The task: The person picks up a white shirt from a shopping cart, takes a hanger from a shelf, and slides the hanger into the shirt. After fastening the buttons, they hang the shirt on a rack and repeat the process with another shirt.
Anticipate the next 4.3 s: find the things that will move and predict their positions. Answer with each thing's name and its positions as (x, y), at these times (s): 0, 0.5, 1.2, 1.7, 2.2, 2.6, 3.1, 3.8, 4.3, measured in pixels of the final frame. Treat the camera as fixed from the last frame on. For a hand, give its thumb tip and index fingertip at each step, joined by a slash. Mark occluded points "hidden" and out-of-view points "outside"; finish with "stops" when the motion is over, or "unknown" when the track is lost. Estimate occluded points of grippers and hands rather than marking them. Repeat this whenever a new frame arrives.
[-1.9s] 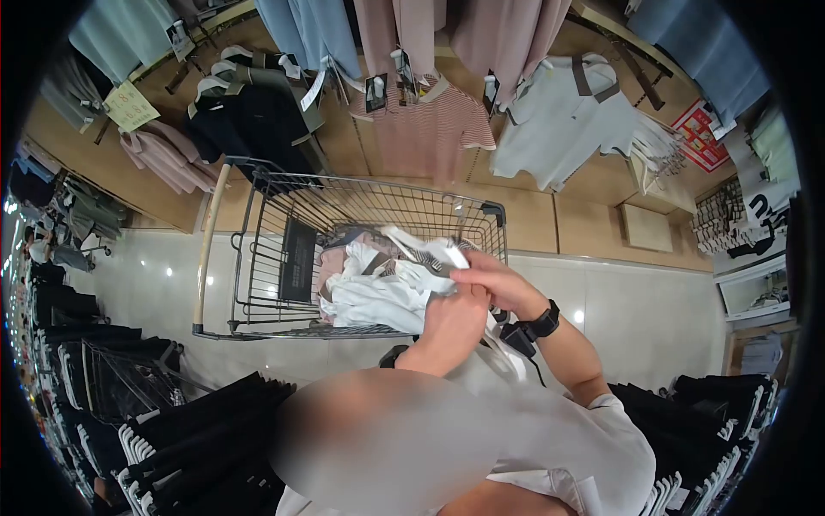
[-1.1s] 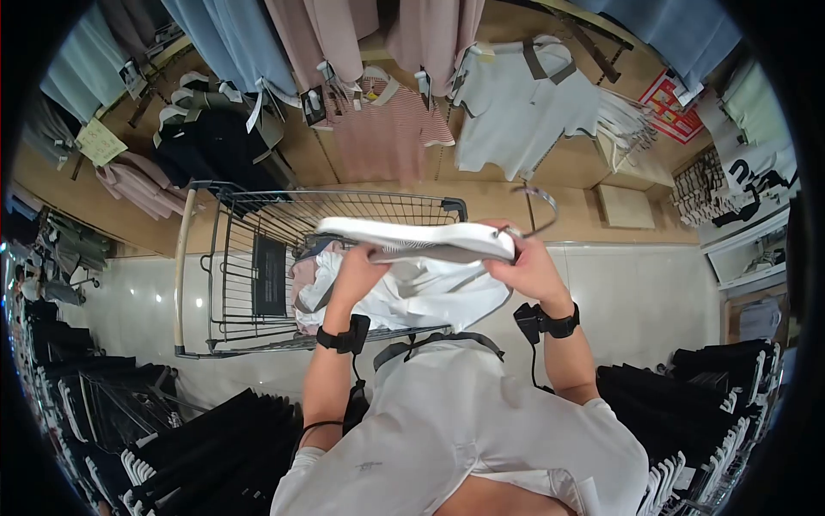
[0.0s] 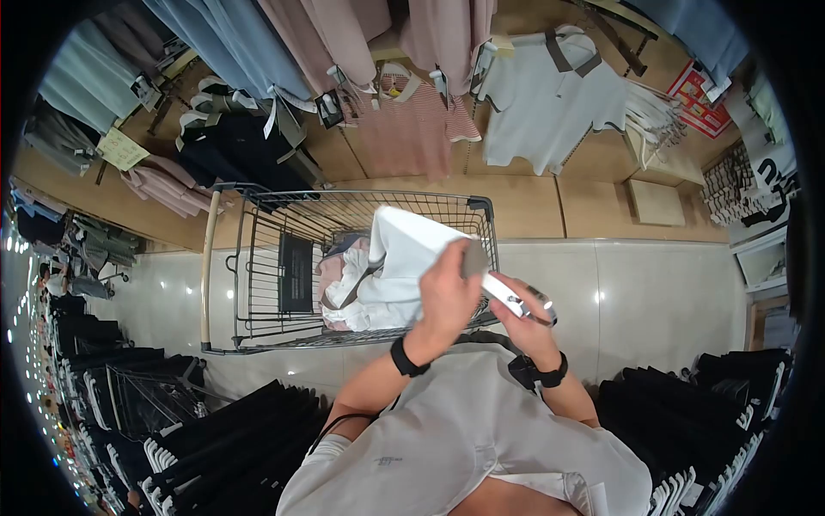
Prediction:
white polo shirt with brown collar: (410, 264) (397, 234) (431, 197) (435, 234) (412, 284) (412, 256) (414, 261) (434, 301) (417, 305)
white hanger with metal hook: (507, 294) (497, 297) (473, 214) (485, 215) (525, 265) (497, 236) (474, 222) (468, 263) (414, 275)
left hand: (469, 268)/(465, 241) (425, 267)/(412, 249) (436, 327)/(430, 315) (392, 301)/(377, 289) (294, 284)/(296, 278) (408, 298)/(369, 273) (387, 300)/(383, 283) (417, 336)/(423, 327) (422, 332)/(427, 326)
right hand: (491, 305)/(493, 279) (507, 319)/(517, 279) (496, 196)/(487, 197) (493, 219)/(490, 205) (534, 275)/(538, 260) (529, 234)/(515, 234) (495, 223)/(483, 230) (472, 261)/(480, 259) (430, 322)/(424, 307)

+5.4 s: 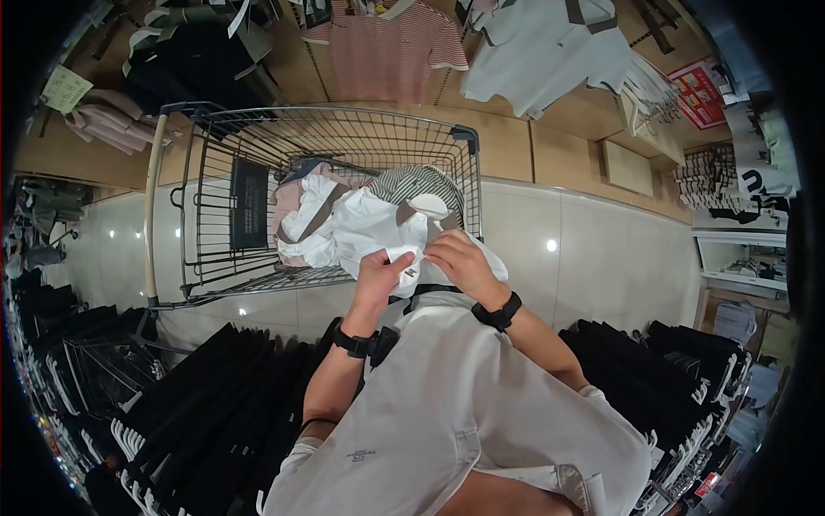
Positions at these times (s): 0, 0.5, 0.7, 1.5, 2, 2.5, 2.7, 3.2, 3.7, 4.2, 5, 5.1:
left hand: (411, 254)/(412, 253) (415, 253)/(414, 256) (414, 256)/(411, 259) (395, 263)/(397, 266) (398, 277)/(398, 280) (407, 246)/(390, 243) (415, 263)/(391, 259) (408, 248)/(393, 248) (415, 247)/(413, 244) stops
right hand: (430, 260)/(431, 251) (430, 257)/(430, 249) (429, 259)/(429, 252) (429, 251)/(431, 243) (426, 266)/(424, 260) (430, 275)/(427, 270) (430, 276)/(427, 271) (436, 269)/(432, 265) (433, 255)/(431, 247) (432, 252)/(433, 243) (430, 243)/(435, 237) (431, 245)/(437, 238)

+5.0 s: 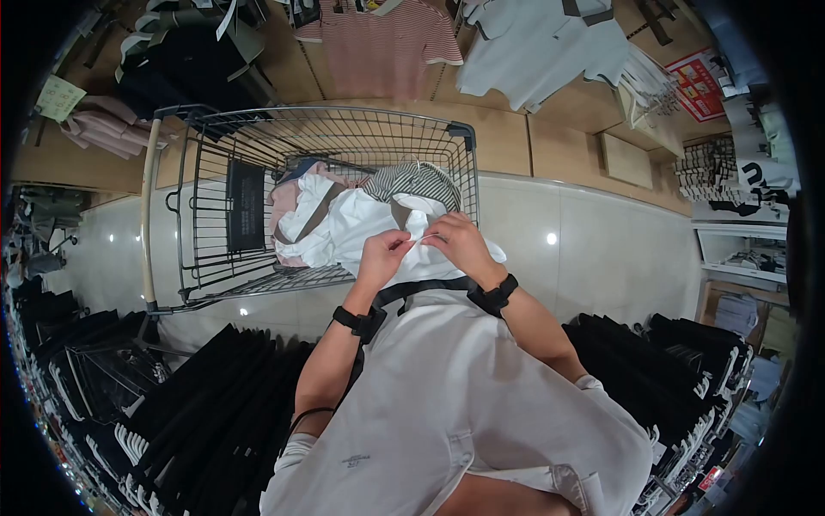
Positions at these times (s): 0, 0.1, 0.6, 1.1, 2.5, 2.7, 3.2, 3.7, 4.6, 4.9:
white polo shirt with brown collar: (393, 232) (393, 233) (394, 238) (403, 245) (406, 245) (406, 246) (404, 249) (399, 245) (386, 238) (374, 230)
white hanger with metal hook: (415, 203) (415, 203) (415, 203) (415, 203) (415, 203) (415, 203) (415, 203) (415, 203) (415, 203) (377, 198)
left hand: (411, 244)/(410, 239) (411, 246)/(410, 242) (398, 255)/(401, 250) (397, 250)/(390, 245) (424, 243)/(421, 246) (424, 244)/(421, 248) (420, 245)/(420, 248) (423, 245)/(415, 247) (389, 271)/(383, 260) (327, 234)/(289, 189)
right hand: (427, 242)/(431, 236) (427, 244)/(433, 236) (434, 249)/(436, 241) (440, 261)/(437, 255) (438, 255)/(438, 249) (437, 254)/(439, 245) (433, 255)/(437, 246) (429, 248)/(436, 238) (434, 241)/(439, 234) (462, 245)/(458, 228)

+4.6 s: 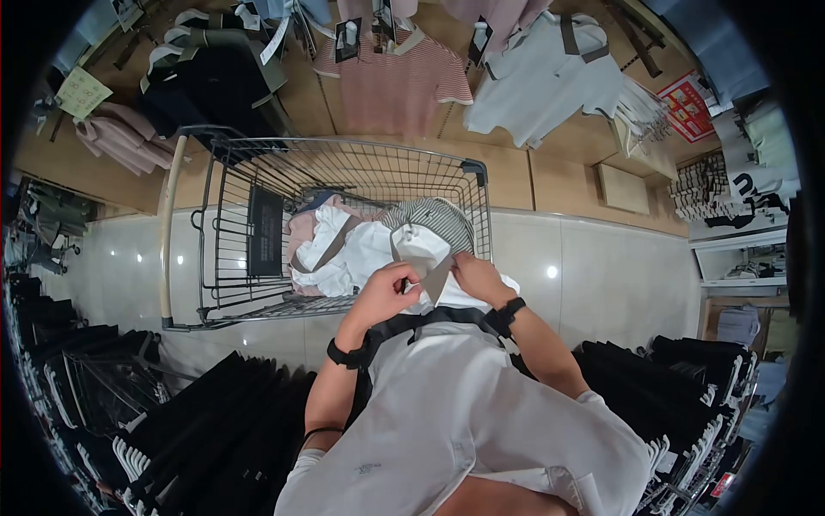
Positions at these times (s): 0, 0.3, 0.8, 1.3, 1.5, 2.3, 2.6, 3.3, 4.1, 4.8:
white polo shirt with brown collar: (412, 264) (412, 258) (408, 240) (674, 228) (663, 242) (602, 227) (576, 177) (561, 83) (548, 92) (548, 92)
white hanger with metal hook: (415, 239) (426, 226) (347, 204) (750, 186) hidden (665, 192) (645, 134) (600, 46) stops
left hand: (420, 293)/(414, 284) (365, 258)/(334, 213) (228, 220)/(197, 200) unknown
right hand: (455, 269)/(458, 262) (488, 268)/(484, 252) (608, 262)/(629, 230) unknown

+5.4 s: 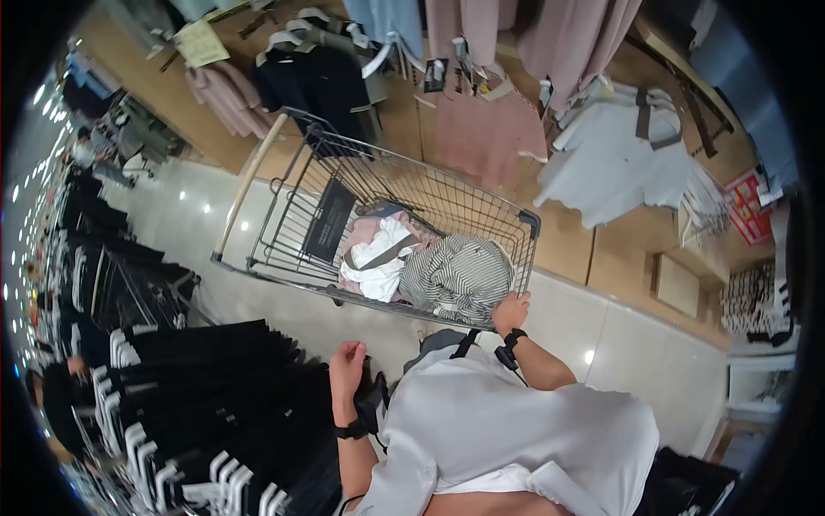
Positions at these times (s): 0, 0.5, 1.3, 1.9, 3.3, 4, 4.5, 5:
white polo shirt with brown collar: (380, 258) (380, 258) (383, 260) (373, 231) (631, 384) (711, 330) (735, 328) (693, 306)
left hand: (360, 345)/(360, 348) (355, 252)/(350, 253) (362, 268)/(362, 254) (362, 195)/(365, 185) (680, 373)/(716, 371) (674, 254)/(681, 239) (739, 292)/(743, 271) (684, 283)/(686, 276)
right hand: (500, 304)/(511, 296) (499, 323)/(507, 316) (450, 406)/(455, 410) (420, 438)/(419, 440) (679, 376)/(687, 363) (754, 359)/(760, 353) (732, 352)/(737, 342) (687, 329)/(684, 325)

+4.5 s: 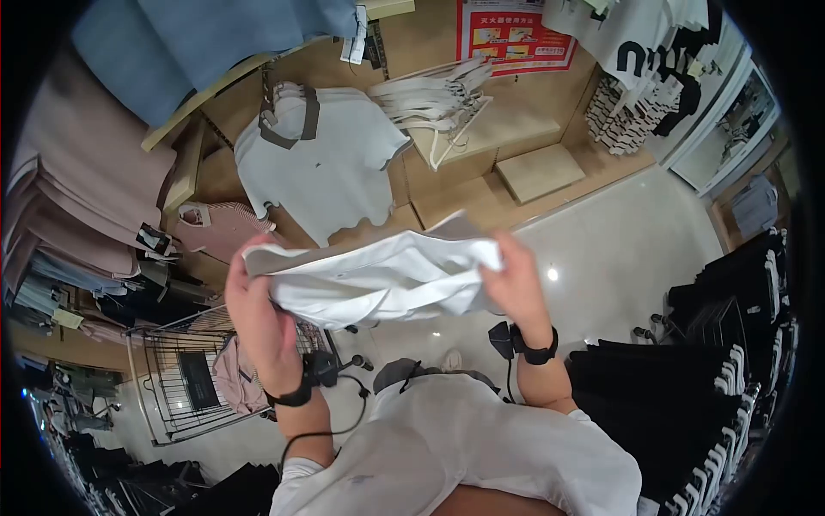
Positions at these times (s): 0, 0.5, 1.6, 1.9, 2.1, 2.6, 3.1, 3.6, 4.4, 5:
white polo shirt with brown collar: (374, 277) (376, 273) (432, 200) (430, 192) (415, 189) (404, 171) (402, 149) (387, 145) (394, 157) (380, 217)
white hanger with metal hook: hidden hidden (443, 70) (465, 53) (486, 76) (486, 160) (467, 146) (449, 118) (416, 119) (400, 182)
left hand: (270, 272)/(263, 238) (347, 259)/(349, 248) (396, 206)/(394, 200) (389, 193)/(387, 188) (375, 187)/(366, 184) (372, 171)/(364, 173) (438, 161)/(429, 148) (429, 186)/(424, 188) (459, 231)/(456, 234) (406, 253)/(409, 258)
right hand: (484, 266)/(481, 246) (447, 270)/(450, 263) (457, 71)/(449, 70) (477, 55)/(469, 49) (520, 86)/(512, 75) (505, 158)/(503, 154) (461, 156)/(458, 154) (448, 122)/(451, 136) (410, 121)/(412, 131) (406, 190)/(406, 183)

